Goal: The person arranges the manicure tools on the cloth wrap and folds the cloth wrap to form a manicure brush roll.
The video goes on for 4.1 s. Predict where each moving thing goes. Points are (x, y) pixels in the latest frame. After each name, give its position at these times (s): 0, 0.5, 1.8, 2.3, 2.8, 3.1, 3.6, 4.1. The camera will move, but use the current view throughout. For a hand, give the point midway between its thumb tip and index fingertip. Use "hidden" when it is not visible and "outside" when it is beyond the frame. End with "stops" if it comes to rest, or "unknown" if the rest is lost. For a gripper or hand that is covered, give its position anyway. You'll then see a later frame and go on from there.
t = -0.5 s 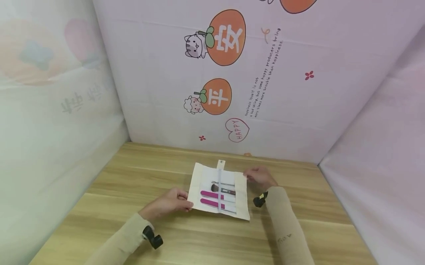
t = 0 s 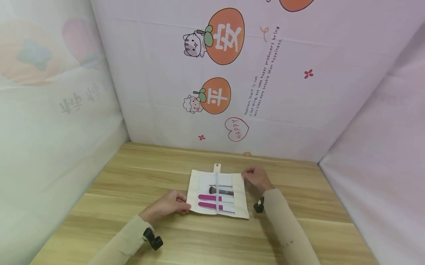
left hand: (194, 208) (189, 205) (193, 207) (194, 202) (193, 193) (193, 191) (196, 192) (197, 198)
right hand: (247, 174) (255, 186) (249, 211) (249, 210) (249, 200) (249, 195) (246, 195) (243, 201)

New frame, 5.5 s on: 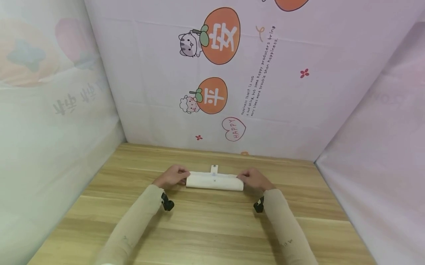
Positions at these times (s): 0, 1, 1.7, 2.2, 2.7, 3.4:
left hand: (194, 175) (199, 181) stops
right hand: (242, 178) (237, 172) (219, 169) (219, 168) (218, 177) (218, 182)

